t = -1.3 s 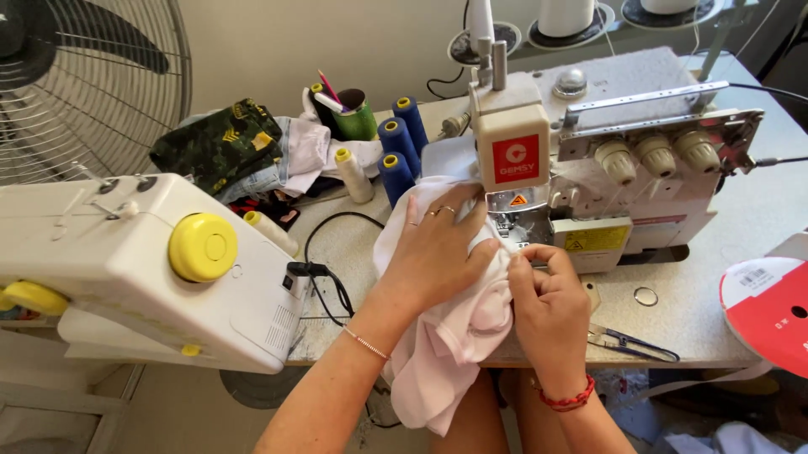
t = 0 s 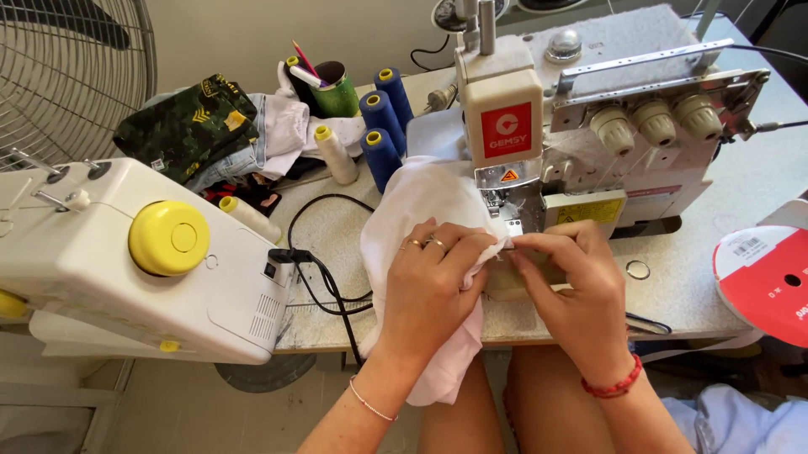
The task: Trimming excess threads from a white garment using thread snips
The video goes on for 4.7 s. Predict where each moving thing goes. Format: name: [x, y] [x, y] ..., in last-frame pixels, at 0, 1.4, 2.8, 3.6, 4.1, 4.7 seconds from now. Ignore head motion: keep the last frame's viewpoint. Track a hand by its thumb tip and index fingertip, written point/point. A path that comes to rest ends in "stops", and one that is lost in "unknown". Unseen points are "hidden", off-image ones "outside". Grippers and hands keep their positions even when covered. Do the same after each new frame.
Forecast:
white garment: [423, 252] [424, 244] [425, 238] [419, 235] [423, 233] [424, 227]
left hand: [476, 256]/[491, 240] [484, 241]/[501, 239] [482, 260]/[496, 246] [473, 246]/[490, 237] [478, 238]/[492, 224] [484, 259]/[483, 228]
right hand: [519, 253]/[516, 239] [512, 246]/[513, 231] [522, 249]/[509, 248] [527, 248]/[507, 237] [527, 250]/[502, 224] [523, 262]/[512, 228]

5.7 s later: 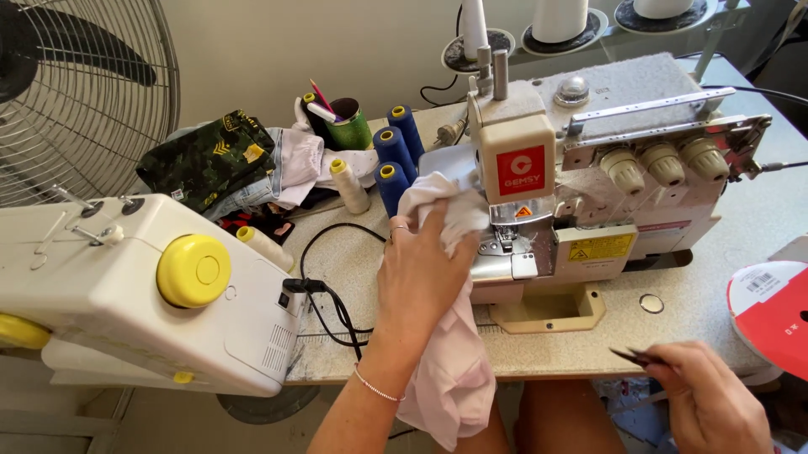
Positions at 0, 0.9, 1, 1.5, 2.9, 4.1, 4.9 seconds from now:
white garment: [448, 315] [445, 295] [443, 293] [441, 302] [475, 383] outside outside
black thread snips: [641, 359] [497, 248] [498, 248] [536, 269] [616, 336] outside outside
left hand: [475, 234]/[445, 202] [453, 262]/[414, 215] [448, 266]/[415, 216] [454, 313]/[436, 266] outside/[462, 389] outside outside
right hand: [656, 366]/[647, 353] [503, 256]/[519, 250] [504, 259]/[523, 260] [556, 276]/[551, 261] [566, 363]/[594, 354] outside outside

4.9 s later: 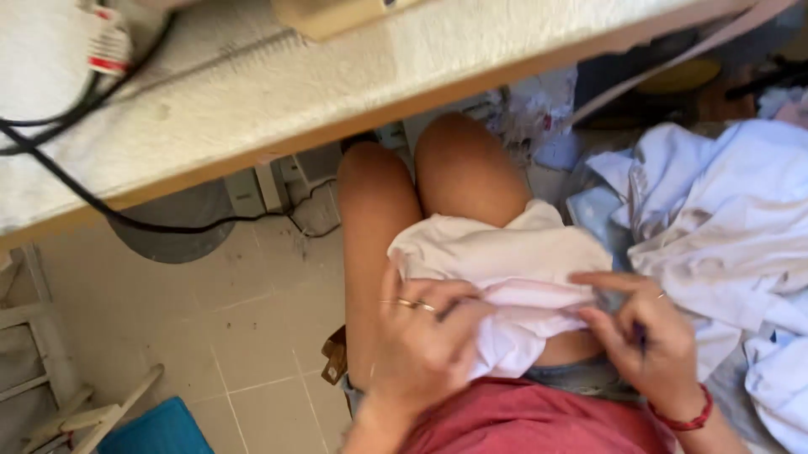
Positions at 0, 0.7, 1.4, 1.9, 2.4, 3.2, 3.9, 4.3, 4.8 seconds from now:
white garment: [505, 280] [514, 275] [495, 287] [493, 287] [497, 287] [484, 275] [490, 289] stops
black thread snips: [640, 333] [612, 296] [612, 280] [589, 314] [566, 299] [539, 286] [534, 277] [504, 293] [540, 316]
left hand: [470, 319]/[492, 304] [529, 286]/[534, 274] [390, 250]/[398, 234] [491, 309]/[464, 285] [456, 284]/[465, 290] [449, 305]/[464, 280] [467, 283]/[458, 286] [462, 278]/[446, 284] [457, 307]/[453, 310]
right hand: [587, 314]/[632, 343] [604, 307]/[603, 311] [603, 301]/[610, 300] [542, 314]/[586, 316] [555, 322]/[567, 303] [516, 333]/[516, 276] [535, 295]/[522, 267] [497, 305]/[525, 307] [530, 330]/[546, 332]

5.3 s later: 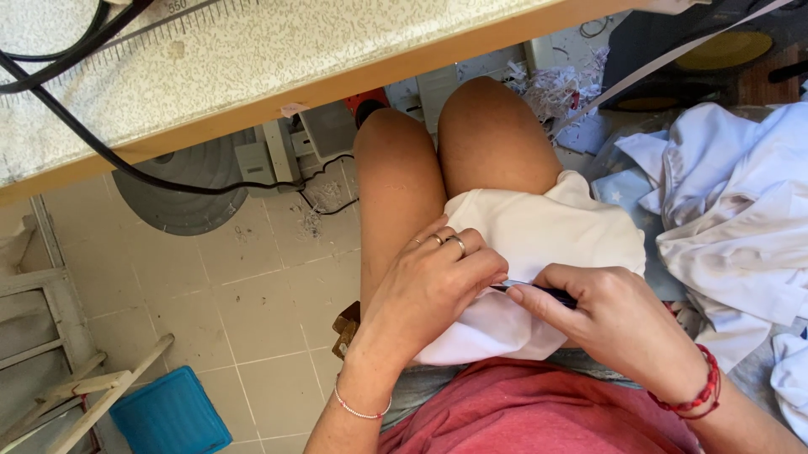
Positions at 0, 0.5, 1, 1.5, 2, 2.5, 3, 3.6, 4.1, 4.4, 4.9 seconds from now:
white garment: [530, 259] [535, 267] [540, 244] [534, 228] [531, 230] [514, 225] [549, 200] [545, 195] [549, 194] stops
black thread snips: [537, 291] [723, 180] [622, 239] [552, 280] [557, 279] [590, 325] [633, 330] [613, 331] [608, 324] [598, 311] [595, 310]
left hand: [494, 278]/[493, 275] [499, 303]/[488, 258] [478, 254]/[428, 265] [500, 280]/[487, 278] [501, 297]/[511, 321] [452, 283]/[454, 285] [580, 276]/[581, 280] [574, 277]/[579, 280] [570, 280]/[577, 281] [574, 278]/[572, 283] [570, 279]/[570, 283]
right hand: [519, 298]/[547, 317] [722, 190]/[716, 156] outside [548, 301]/[524, 256] [532, 284]/[522, 269] [567, 344]/[558, 297] [636, 310]/[603, 335] [614, 303]/[584, 332] [605, 297]/[583, 327] [601, 302]/[583, 332] [599, 294]/[580, 326]

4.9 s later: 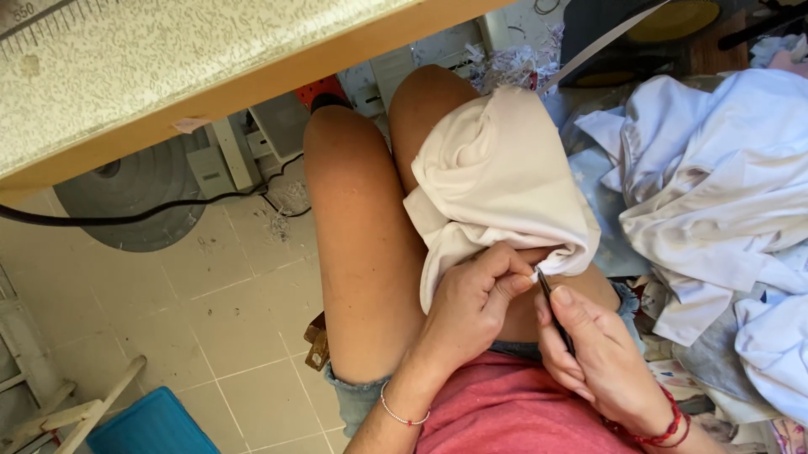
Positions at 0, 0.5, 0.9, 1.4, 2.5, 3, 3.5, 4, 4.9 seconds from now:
white garment: [501, 187] [503, 188] [504, 185] [506, 186] [505, 188] [506, 189] [504, 188] [505, 196] [533, 223]
black thread snips: [553, 306] [569, 298] [568, 324] [568, 324] [570, 331] [567, 328] [557, 318] [672, 325] [600, 333]
left hand: [524, 278]/[524, 282] [527, 280]/[525, 285] [525, 272]/[520, 283] [524, 275]/[521, 285] [526, 282]/[517, 291] [527, 285]/[520, 293] [529, 286]/[523, 294] [518, 299]/[524, 290] [501, 258]/[496, 256]
right hand: [556, 289]/[540, 324] [571, 276]/[553, 311] [566, 300]/[538, 334] [563, 297]/[540, 333] [564, 305]/[544, 343] [559, 301]/[541, 338] [552, 299]/[540, 336] [640, 305]/[613, 327] [593, 333]/[574, 326]

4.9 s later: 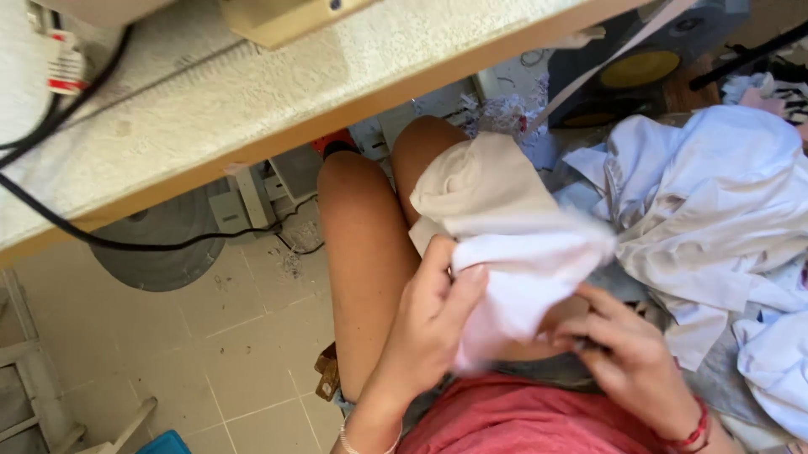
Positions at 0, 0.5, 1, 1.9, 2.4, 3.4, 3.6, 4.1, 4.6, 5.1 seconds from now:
white garment: [505, 240] [478, 284] [498, 293] [497, 261] [493, 256] [491, 253] [487, 254] [478, 251] [486, 251] [492, 247]
black thread snips: [583, 343] [550, 422] [626, 410] [556, 321] [550, 291] [554, 251] [552, 253] [540, 255] [540, 256] [561, 288]
left hand: [479, 269]/[477, 269] [460, 374]/[487, 350] [482, 330]/[473, 306] [467, 316]/[476, 295] [491, 300]/[487, 267] [508, 303]/[487, 243] [491, 289]/[467, 236] [490, 289]/[481, 238] [482, 294]/[475, 264] [492, 281]/[480, 243]
right hand: [578, 344]/[559, 337] [503, 405]/[500, 369] [575, 416]/[553, 385] [532, 327]/[519, 337] [516, 306]/[512, 297] [523, 267]/[523, 267] [523, 269]/[522, 273] [512, 274]/[513, 276] [516, 268]/[516, 273] [519, 307]/[520, 282]

